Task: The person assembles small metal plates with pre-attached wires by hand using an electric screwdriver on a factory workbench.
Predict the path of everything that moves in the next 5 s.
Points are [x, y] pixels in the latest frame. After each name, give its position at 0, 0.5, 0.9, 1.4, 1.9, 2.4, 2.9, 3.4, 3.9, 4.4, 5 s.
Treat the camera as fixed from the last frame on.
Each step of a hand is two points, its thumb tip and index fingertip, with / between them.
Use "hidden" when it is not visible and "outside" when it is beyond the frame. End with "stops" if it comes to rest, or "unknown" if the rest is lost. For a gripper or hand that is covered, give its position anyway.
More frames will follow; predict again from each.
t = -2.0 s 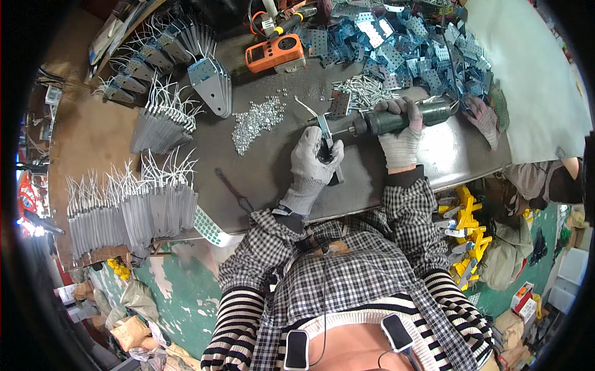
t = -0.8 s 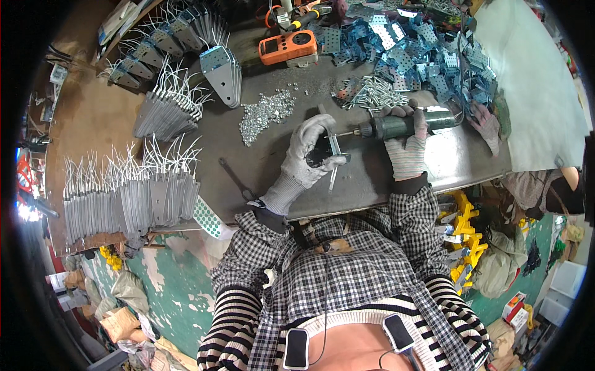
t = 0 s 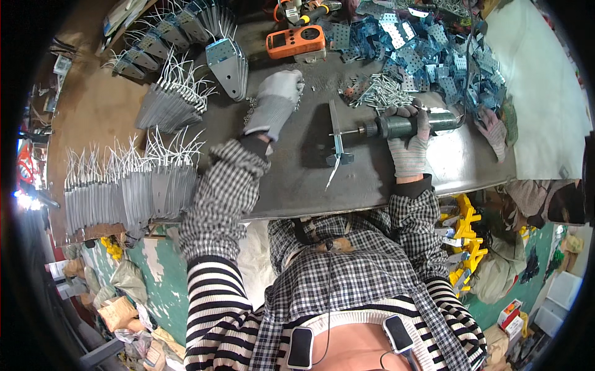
dark green electric screwdriver: [409, 124] [411, 125] [409, 124] [409, 125] [411, 125] [419, 108] [457, 97] [458, 138] stops
grey wired plate with blue brackets: [336, 133] [337, 132] [336, 134] [335, 135] [335, 133] [333, 132] [326, 156] [218, 62] [218, 71] [225, 69] [225, 69]
grey triangular plate with white wires: hidden hidden hidden hidden hidden hidden hidden hidden hidden [158, 98] [326, 148]
blue perforated metal bracket: hidden hidden hidden hidden hidden hidden hidden hidden hidden [364, 57] [326, 127]
left hand: [301, 85]/[299, 84] [314, 102]/[317, 107] [315, 131]/[323, 131] [325, 145]/[323, 129] [327, 133]/[326, 123] [313, 124]/[320, 130] [319, 140]/[347, 136] [236, 54]/[192, 56] [238, 82]/[197, 80] [164, 95]/[137, 93] [308, 129]/[332, 125]
right hand: [425, 114]/[418, 102] [425, 113]/[418, 103] [425, 113]/[418, 102] [425, 114]/[419, 105] [426, 115]/[421, 105] [405, 101]/[413, 95] [446, 121]/[461, 105] [424, 127]/[433, 109] [417, 131]/[422, 114] [357, 65]/[357, 46] [354, 126]/[338, 121]

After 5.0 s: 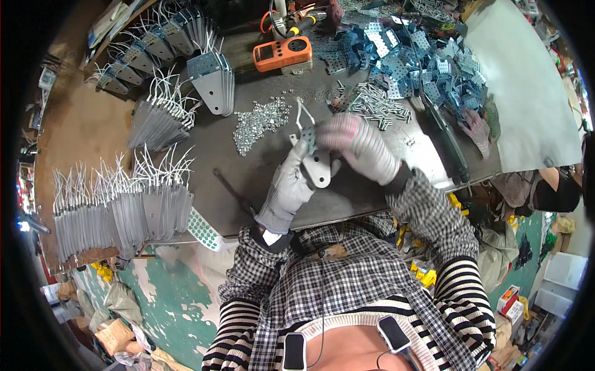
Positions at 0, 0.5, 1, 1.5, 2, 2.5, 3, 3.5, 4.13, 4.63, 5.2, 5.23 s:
grey triangular plate with white wires: [313, 160] [314, 166] [304, 153] [307, 154] [306, 152] [311, 157] [328, 158] [339, 123] [386, 116] [379, 140] [345, 153] [344, 153]
blue perforated metal bracket: [312, 139] [320, 139] [303, 131] [303, 134] [303, 131] [309, 132] [321, 126] [335, 103] [382, 96] [374, 116] [335, 130] [335, 130]
blue perforated metal bracket: [341, 96] [341, 96] [341, 96] [341, 96] [341, 96] [341, 96] [341, 96] [341, 96] [320, 146] [325, 154] [323, 141] [323, 141]
left hand: [294, 142]/[317, 136] [302, 148]/[325, 147] [303, 140]/[307, 138] [299, 142]/[310, 143] [299, 141]/[309, 140] [304, 143]/[319, 142] [322, 141]/[327, 144] [347, 153]/[348, 142] [312, 144]/[311, 128] [311, 145]/[308, 135] [316, 135]/[311, 126] [315, 134]/[310, 125]
right hand: [339, 136]/[324, 133] [334, 114]/[329, 107] [334, 113]/[333, 101] [331, 134]/[330, 127] [329, 137]/[326, 129] [329, 132]/[325, 123] [324, 139]/[323, 132] [349, 145]/[332, 113] [386, 139]/[394, 91] [383, 156]/[386, 116] [352, 158]/[346, 126] [352, 158]/[346, 126]

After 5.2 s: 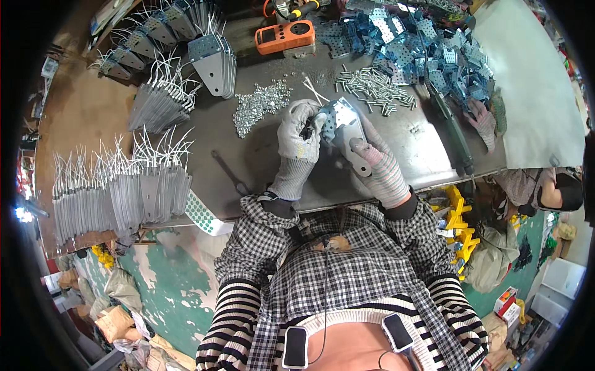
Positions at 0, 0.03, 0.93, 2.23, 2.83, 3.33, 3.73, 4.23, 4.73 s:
grey triangular plate with white wires: [351, 136] [350, 137] [342, 126] [341, 128] [338, 129] [337, 137] [340, 128] stops
blue perforated metal bracket: [328, 122] [328, 123] [329, 111] [328, 111] [328, 109] [323, 109] [328, 111] stops
left hand: [321, 118]/[316, 108] [320, 117]/[315, 108] [323, 110]/[322, 102] [316, 125]/[318, 115] [329, 126]/[326, 114] [325, 128]/[323, 110] [307, 124]/[306, 109] [275, 129]/[275, 128] [272, 113]/[267, 114]
right hand: [359, 141]/[353, 110] [358, 141]/[352, 110] [343, 148]/[351, 109] [339, 153]/[351, 113] [336, 149]/[347, 113] [430, 126]/[442, 107] [339, 149]/[349, 109] stops

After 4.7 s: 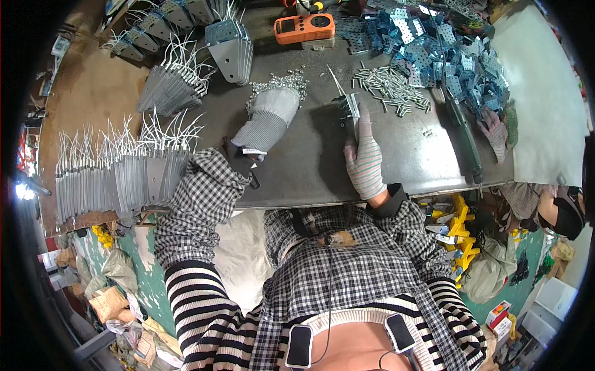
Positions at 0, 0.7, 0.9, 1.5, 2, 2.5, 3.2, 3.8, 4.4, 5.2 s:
dark green electric screwdriver: [464, 136] [464, 136] [464, 136] [470, 128] [433, 117] [427, 115] [426, 118] [428, 109] [440, 124] [430, 123]
grey triangular plate with white wires: [354, 122] [352, 124] [352, 126] [354, 133] [355, 134] [354, 133] [352, 133] [338, 134] [361, 122] [354, 121]
blue perforated metal bracket: [353, 106] [352, 107] [350, 106] [350, 106] [350, 108] [349, 109] [349, 109] [343, 109] [369, 146] [361, 145]
left hand: [287, 103]/[281, 104] [342, 124]/[340, 113] [345, 123]/[350, 110] [341, 122]/[347, 112] [342, 124]/[347, 113] [339, 125]/[336, 106] [364, 131]/[344, 109] [327, 94]/[340, 99] [359, 145]/[352, 136] [330, 130]/[328, 127]
right hand: [354, 143]/[364, 106] [349, 141]/[363, 106] [354, 139]/[369, 108] [477, 122]/[472, 101] [447, 103]/[443, 99] [442, 101]/[438, 98] [444, 106]/[435, 95] [451, 101]/[434, 82] [460, 115]/[451, 103] [449, 115]/[439, 101]

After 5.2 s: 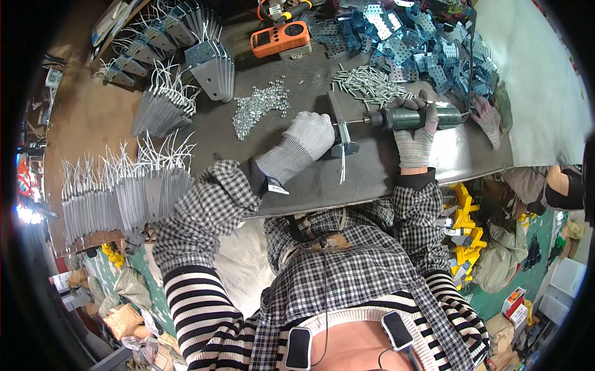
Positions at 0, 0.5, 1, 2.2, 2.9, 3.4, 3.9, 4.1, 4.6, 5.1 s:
dark green electric screwdriver: [415, 118] [416, 118] [415, 119] [417, 105] [451, 85] [448, 129] stops
grey triangular plate with white wires: [339, 124] [341, 123] [341, 123] [336, 125] [318, 139] [188, 72] [211, 70] [198, 72] [222, 20] [223, 12]
stack of assembled wired plates: [212, 72] [212, 72] [212, 72] [212, 72] [212, 72] [212, 72] [220, 72] [208, 72] [230, 22] [230, 14]
blue perforated metal bracket: [349, 147] [349, 149] [348, 149] [340, 148] [322, 149] hidden hidden hidden hidden hidden
left hand: [317, 135]/[315, 132] [308, 120]/[330, 120] [319, 132]/[325, 121] [318, 118]/[326, 127] [306, 133]/[341, 123] [208, 63]/[170, 71] [226, 81]/[226, 87] [231, 79]/[235, 78] [238, 30]/[238, 37] [226, 39]/[241, 37]
right hand: [434, 107]/[423, 93] [433, 105]/[423, 94] [432, 109]/[424, 100] [423, 95]/[422, 89] [449, 114]/[461, 102] [417, 126]/[423, 108] [217, 86]/[242, 69] [215, 70]/[240, 68] [230, 12]/[227, 28] [224, 9]/[238, 23]

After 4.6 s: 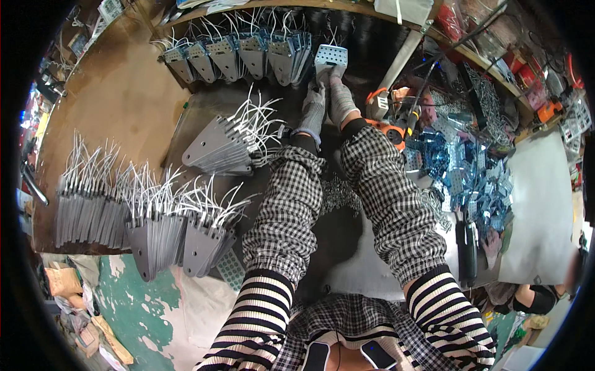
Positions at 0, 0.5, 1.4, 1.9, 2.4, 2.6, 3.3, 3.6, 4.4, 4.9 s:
grey triangular plate with white wires: [329, 65] [330, 53] [328, 57] [321, 56] [350, 66] stops
stack of assembled wired plates: [330, 68] [329, 57] [328, 59] [321, 59] [349, 70] stops
grey triangular plate with white wires: hidden hidden hidden hidden [208, 125] [251, 119] [377, 229] [372, 233] [383, 253] [375, 242]
blue perforated metal bracket: hidden hidden hidden hidden hidden hidden [384, 243] [382, 247] [389, 235] [380, 221]
left hand: [328, 77]/[319, 81] [309, 78]/[320, 80] [317, 81]/[326, 88] [341, 106]/[341, 109] [209, 133]/[202, 96] [258, 128]/[256, 95] [374, 223]/[386, 216] [366, 224]/[379, 216] [382, 237]/[398, 238] [383, 231]/[384, 227]
right hand: [344, 64]/[326, 74] [333, 52]/[331, 69] [326, 56]/[340, 69] [327, 65]/[339, 78] [338, 194]/[351, 160] [427, 177]/[432, 161] [392, 236]/[402, 223] [383, 241]/[393, 232] [414, 226]/[411, 219] [404, 237]/[406, 229]

